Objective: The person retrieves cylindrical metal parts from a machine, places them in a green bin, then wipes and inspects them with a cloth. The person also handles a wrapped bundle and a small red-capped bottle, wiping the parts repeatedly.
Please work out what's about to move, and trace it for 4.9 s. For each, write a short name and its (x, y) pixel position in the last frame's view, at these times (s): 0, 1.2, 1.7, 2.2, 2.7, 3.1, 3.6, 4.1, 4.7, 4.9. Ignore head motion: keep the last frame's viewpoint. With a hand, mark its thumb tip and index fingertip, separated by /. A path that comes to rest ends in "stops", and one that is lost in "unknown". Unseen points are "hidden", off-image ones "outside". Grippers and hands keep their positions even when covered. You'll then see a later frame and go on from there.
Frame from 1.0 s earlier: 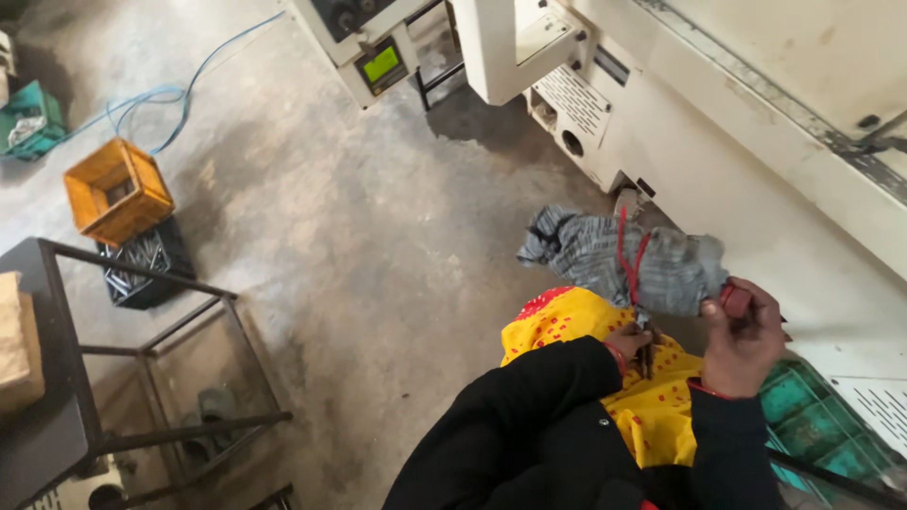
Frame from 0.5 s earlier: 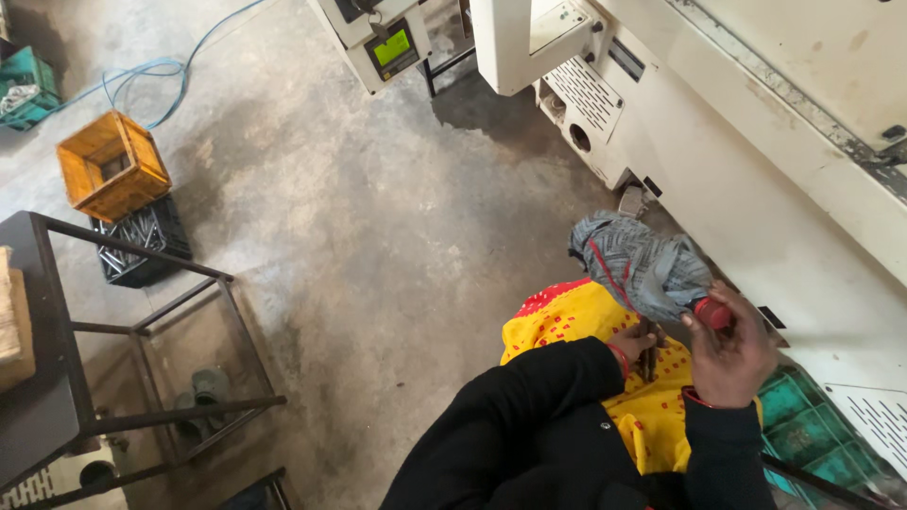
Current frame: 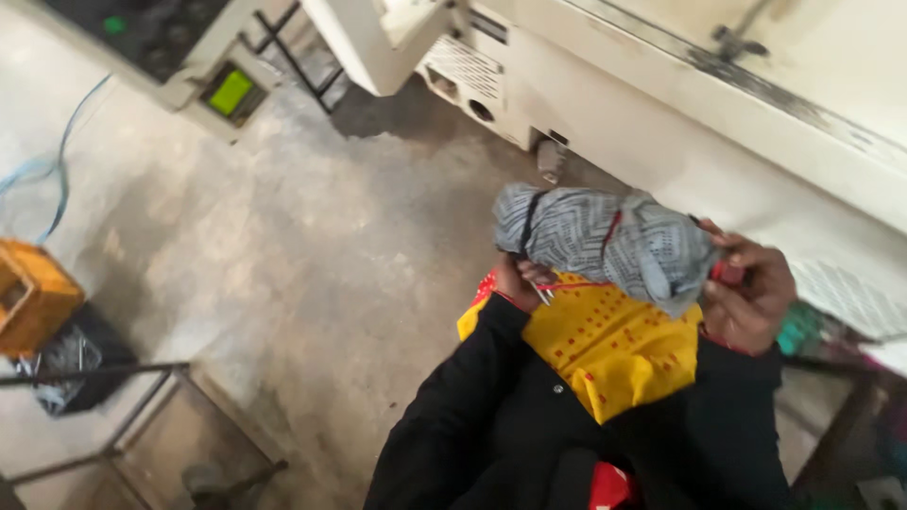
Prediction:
red-capped bottle wrapped in grey cloth: (607, 244) (594, 297) (579, 286) (576, 290) (565, 288) (567, 297) (528, 270) (517, 264) (514, 267) (514, 273)
cylindrical metal parts: (540, 290) (563, 236) (546, 231) (542, 230) (527, 230) (526, 234) (457, 196) (437, 211) (444, 196) (457, 195)
red tie string: (609, 238) (595, 302) (582, 293) (583, 298) (574, 293) (684, 258) (525, 287) (516, 268) stops
left hand: (511, 233)/(521, 252) (593, 264)/(579, 234) (577, 251)/(569, 232) (569, 251)/(563, 227) (553, 245)/(547, 234) (543, 251)/(537, 236) (477, 205)/(474, 202) (456, 209)/(456, 204) (465, 199)/(462, 198) (478, 201)/(468, 204)
right hand: (705, 284)/(735, 263) (630, 231)/(644, 206) (593, 295)/(609, 285) (601, 308)/(610, 300) (606, 328)/(595, 311) (691, 273)/(705, 265) (571, 335)/(586, 270) (571, 315)/(583, 297) (565, 318)/(569, 306) (558, 328)/(556, 315)

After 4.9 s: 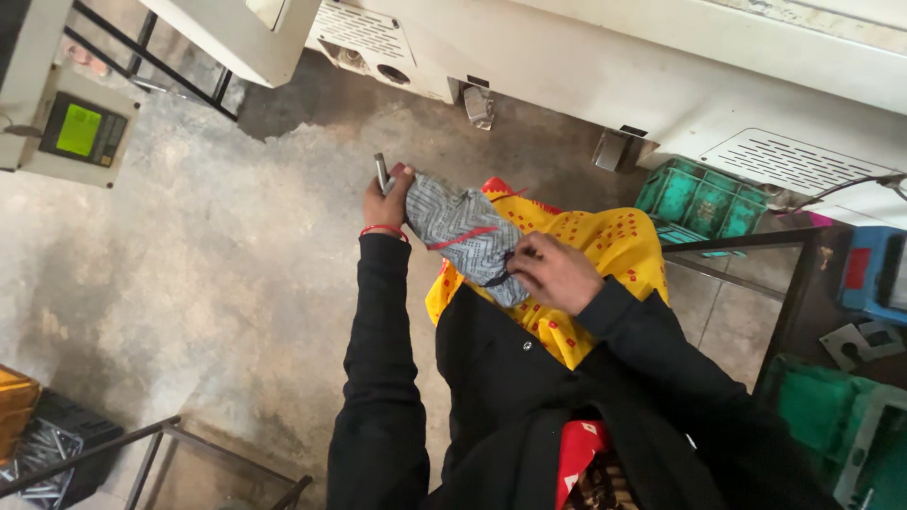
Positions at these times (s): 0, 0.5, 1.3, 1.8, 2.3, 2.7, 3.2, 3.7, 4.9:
red-capped bottle wrapped in grey cloth: (462, 235) (465, 233) (511, 237) stops
cylindrical metal parts: (383, 171) (393, 170) (496, 259) (499, 257) (484, 247) (482, 247) (485, 250) (484, 250) (494, 251)
red tie string: (463, 237) (465, 233) (516, 204) (508, 205) (505, 199) (502, 199) (503, 199) stops
left hand: (406, 171)/(398, 177) (417, 166)/(411, 174) (503, 272)/(497, 256) (510, 273)/(502, 256) (500, 261)/(493, 247) (500, 261)/(490, 246) (500, 266)/(494, 250) (508, 278)/(497, 256) (508, 275)/(500, 253)

